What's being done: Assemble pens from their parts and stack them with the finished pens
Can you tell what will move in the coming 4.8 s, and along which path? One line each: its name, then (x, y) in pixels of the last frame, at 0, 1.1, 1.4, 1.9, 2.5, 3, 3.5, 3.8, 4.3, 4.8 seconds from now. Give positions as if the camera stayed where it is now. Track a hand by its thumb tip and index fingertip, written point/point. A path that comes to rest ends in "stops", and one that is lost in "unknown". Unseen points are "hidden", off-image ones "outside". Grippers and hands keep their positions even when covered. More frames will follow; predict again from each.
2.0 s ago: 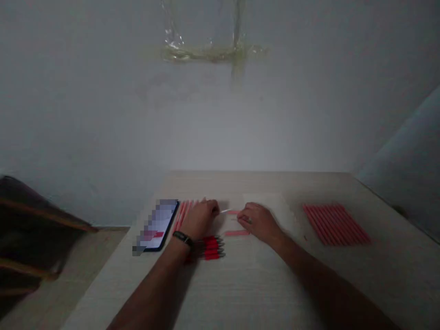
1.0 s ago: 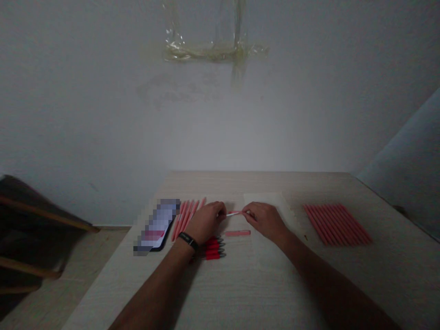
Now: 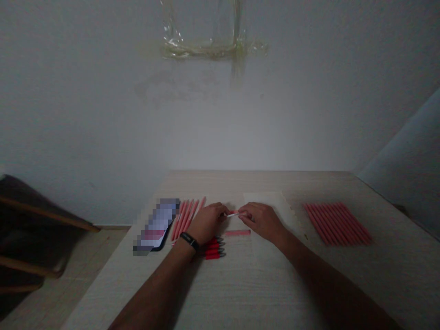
pink pen barrel: (238, 233) (238, 233) (238, 233) (238, 233) (240, 232) (231, 212) (231, 211) (235, 214) stops
pink pen front section: (240, 213) (245, 208) (244, 210) (241, 216) (254, 209) (258, 206) (258, 206) (251, 211) stops
white pen refill: (231, 215) (231, 212) (231, 214) (235, 212) (241, 210) (244, 207) (245, 207) hidden hidden hidden
left hand: (225, 216)/(230, 217) (224, 214)/(227, 215) (225, 215)/(229, 215) (240, 216)/(242, 208) (243, 234)/(240, 220) (230, 215)/(234, 210) (230, 215)/(235, 211) (230, 216)/(237, 215) stops
right hand: (240, 216)/(239, 215) (252, 208)/(250, 209) (249, 210)/(248, 211) (243, 219)/(240, 218) (258, 212)/(254, 211) (264, 208)/(260, 208) (265, 207)/(260, 207) (257, 213)/(252, 211) (251, 213)/(253, 213) (250, 214)/(255, 215)

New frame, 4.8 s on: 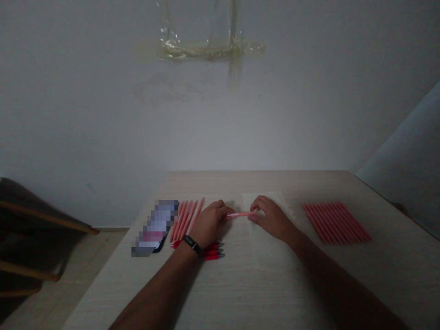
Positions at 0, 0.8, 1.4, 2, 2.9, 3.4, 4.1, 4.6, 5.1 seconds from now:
pink pen barrel: (235, 215) (236, 216) (230, 212) (215, 204) (216, 204) (242, 204) (262, 204) (272, 197) (245, 211)
pink pen front section: (250, 214) (249, 216) (241, 209) (232, 202) (234, 201) hidden hidden hidden hidden
left hand: (228, 218)/(235, 216) (230, 218)/(236, 217) (236, 214)/(233, 215) (228, 205)/(226, 208) (228, 204)/(227, 207) (232, 207)/(230, 209) (252, 247)/(257, 232) (252, 242)/(257, 229) (246, 216)/(251, 210)
right hand: (249, 215)/(254, 215) (249, 212)/(256, 224) (257, 207)/(252, 215) (247, 225)/(241, 203) (250, 218)/(243, 202) (263, 200)/(262, 202) (260, 201)/(261, 207) (269, 194)/(271, 200) (250, 213)/(252, 212)

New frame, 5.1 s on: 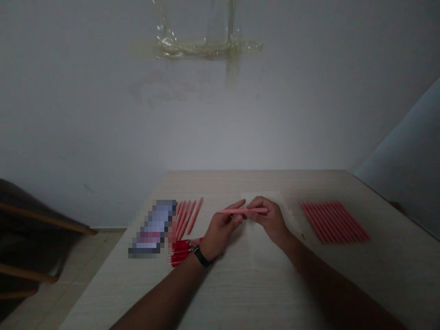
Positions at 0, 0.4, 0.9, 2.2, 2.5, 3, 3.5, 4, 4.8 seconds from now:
pink pen barrel: (243, 211) (225, 202) (221, 199) (244, 214) (269, 209) (309, 218) (308, 221) stops
left hand: (243, 216)/(249, 209) (224, 202)/(228, 199) (221, 200)/(224, 197) (247, 226)/(251, 208) (252, 244)/(260, 221) (252, 247)/(262, 234) (253, 249)/(261, 236) stops
right hand: (247, 213)/(250, 211) (253, 207)/(251, 199) (255, 206)/(248, 199) (257, 199)/(256, 204) (267, 193)/(267, 192) (297, 199)/(294, 196) (300, 204)/(296, 200) stops

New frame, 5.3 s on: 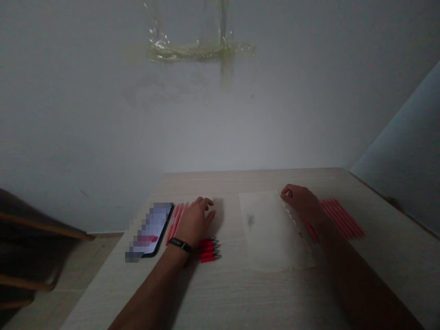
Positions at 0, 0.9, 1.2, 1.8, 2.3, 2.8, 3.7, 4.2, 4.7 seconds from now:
pink pen barrel: (202, 214) (219, 206) (222, 209) (221, 210) (226, 217) (228, 216) (227, 216) stops
pink pen front section: hidden (223, 196) (234, 214) (237, 209) (237, 215) (238, 214) (239, 216) stops
left hand: (214, 211)/(213, 207) (224, 209)/(221, 208) (226, 209)/(223, 211) (217, 213)/(217, 214) (224, 217)/(226, 219) (224, 216)/(226, 219) (226, 216)/(228, 219) (226, 216)/(227, 220) (229, 218)/(229, 221)
right hand: (285, 195)/(284, 196) (258, 222)/(254, 214) (243, 218)/(241, 213) (240, 207)/(241, 214) (237, 214)/(239, 222) (237, 215)/(239, 217) (238, 217)/(238, 218) (239, 218)/(238, 218) (237, 221)/(232, 220)

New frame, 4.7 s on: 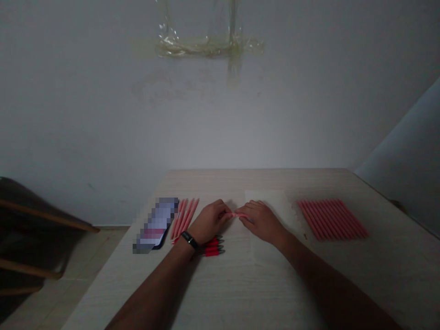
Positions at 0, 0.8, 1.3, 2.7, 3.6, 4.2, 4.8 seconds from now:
pink pen barrel: (229, 214) (219, 205) (221, 209) (237, 210) (241, 212) (237, 218) (237, 219)
pink pen front section: (240, 214) (245, 223) stops
small pink pen clicker: hidden hidden hidden hidden (227, 213) (227, 211) (238, 210)
left hand: (234, 214)/(233, 218) (224, 202)/(220, 205) (228, 203)/(225, 210) (234, 219)/(234, 219) (226, 217)/(227, 216) (225, 214)/(228, 215) (230, 215)/(236, 207)
right hand: (240, 218)/(236, 216) (244, 223)/(239, 224) (241, 225)/(236, 223) (243, 208)/(243, 205) (250, 208)/(250, 207) (249, 216)/(249, 217) (243, 214)/(242, 211)

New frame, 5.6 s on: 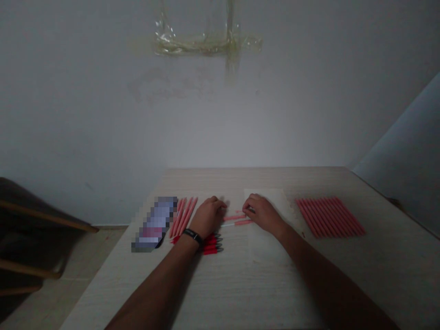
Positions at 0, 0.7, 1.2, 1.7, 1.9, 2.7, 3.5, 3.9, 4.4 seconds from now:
pink pen front section: (243, 223) (242, 223) (242, 214) (244, 208) (248, 205) (249, 206) (250, 208) (244, 210) (250, 207)
white pen refill: (228, 225) (228, 225) (231, 215) (232, 212) (233, 209) (231, 207) (229, 204) (230, 208) (232, 208)
right hand: (245, 210)/(245, 213) (249, 221)/(251, 219) (248, 216)/(251, 215) (249, 210)/(247, 209) (253, 205)/(251, 205) (253, 207)/(253, 208) (250, 209)/(250, 211) (239, 210)/(239, 211) (244, 207)/(244, 208)

